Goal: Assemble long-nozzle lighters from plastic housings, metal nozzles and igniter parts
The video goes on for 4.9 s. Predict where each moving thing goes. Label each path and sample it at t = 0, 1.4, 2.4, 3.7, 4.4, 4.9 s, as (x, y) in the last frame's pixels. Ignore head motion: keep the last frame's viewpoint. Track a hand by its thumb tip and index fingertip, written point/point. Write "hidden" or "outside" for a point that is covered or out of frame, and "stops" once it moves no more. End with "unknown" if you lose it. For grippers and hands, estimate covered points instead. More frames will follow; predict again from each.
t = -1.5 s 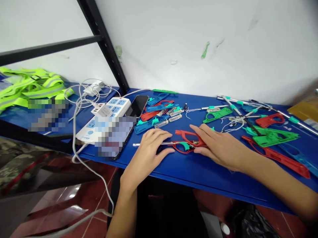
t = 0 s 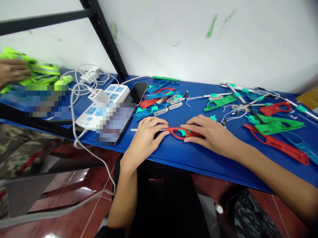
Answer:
red long-nozzle lighter: (180, 134) (192, 121) (165, 134) (173, 133) (181, 134) (152, 156)
left hand: (170, 131)/(172, 130) (178, 110)/(182, 94) (159, 107)/(162, 126) (122, 107)/(144, 102) (165, 119)/(169, 121) (116, 141)/(146, 138)
right hand: (185, 139)/(180, 129) (198, 120)/(202, 137) (179, 151)/(188, 158) (183, 149)/(182, 153) (188, 145)/(179, 140) (161, 172)/(157, 157)

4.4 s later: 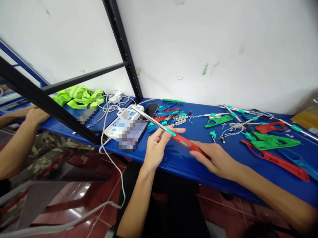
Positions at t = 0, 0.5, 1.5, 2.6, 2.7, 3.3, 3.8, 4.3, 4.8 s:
red long-nozzle lighter: (184, 142) (163, 155) (166, 171) (191, 182) (194, 181) (194, 178) (193, 181) (189, 183) (160, 156)
left hand: (172, 129)/(176, 132) (146, 138)/(160, 142) (156, 149)/(168, 156) (190, 205)/(192, 151) (199, 219)/(194, 154) (196, 187)/(199, 171) (196, 185)/(203, 172) (193, 187)/(201, 176) (148, 150)/(166, 142)
right hand: (189, 152)/(183, 149) (169, 169)/(166, 160) (167, 186)/(159, 176) (205, 170)/(197, 164) (209, 172)/(202, 165) (205, 167)/(198, 161) (203, 169)/(196, 170) (199, 169)/(186, 175) (182, 194)/(188, 169)

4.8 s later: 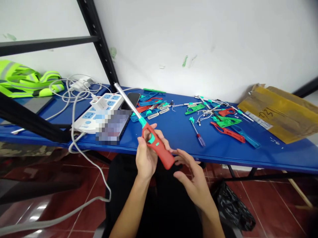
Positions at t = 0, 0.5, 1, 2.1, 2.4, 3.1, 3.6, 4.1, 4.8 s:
red long-nozzle lighter: (153, 139) (160, 138) (146, 118) (151, 120) (150, 120) (143, 115) (141, 115) (141, 115) (143, 114)
tiny screw: hidden hidden hidden (276, 144) (252, 141) (157, 129) (157, 129) (155, 130) hidden
left hand: (141, 135)/(157, 127) (166, 137)/(167, 134) (155, 117)/(153, 116) (160, 122)/(154, 115) (159, 124)/(156, 119) (149, 118)/(154, 116) (148, 118)/(153, 115) (147, 118)/(152, 115) (149, 118)/(152, 118)
right hand: (173, 169)/(176, 148) (200, 159)/(194, 155) (280, 145)/(291, 144) (274, 146)/(282, 146) (271, 137)/(271, 137) (159, 128)/(158, 131) (158, 130)/(157, 134) (158, 132)/(154, 133) (152, 136)/(152, 133)

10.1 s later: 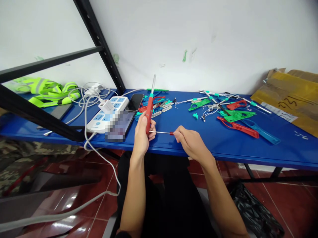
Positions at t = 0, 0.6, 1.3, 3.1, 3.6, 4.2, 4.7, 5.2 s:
red long-nozzle lighter: (150, 108) (149, 108) (153, 107) (192, 129) (189, 128) (178, 125) (180, 126) (182, 127)
small screwdriver with purple-red handle: (171, 134) (171, 134) (173, 134) (193, 167) (193, 166) (185, 164) (183, 164) (179, 164)
left hand: (148, 114)/(153, 114) (147, 114)/(153, 112) (151, 117)/(153, 110) (187, 145)/(187, 131) (185, 145)/(184, 132) (172, 140)/(176, 129) (172, 138)/(175, 128) (170, 142)/(175, 130)
right hand: (173, 133)/(175, 137) (171, 137)/(172, 133) (171, 136)/(172, 136) (195, 166)/(194, 174) (199, 170)/(191, 169) (194, 170)/(185, 167) (183, 162)/(187, 169) (180, 166)/(177, 174)

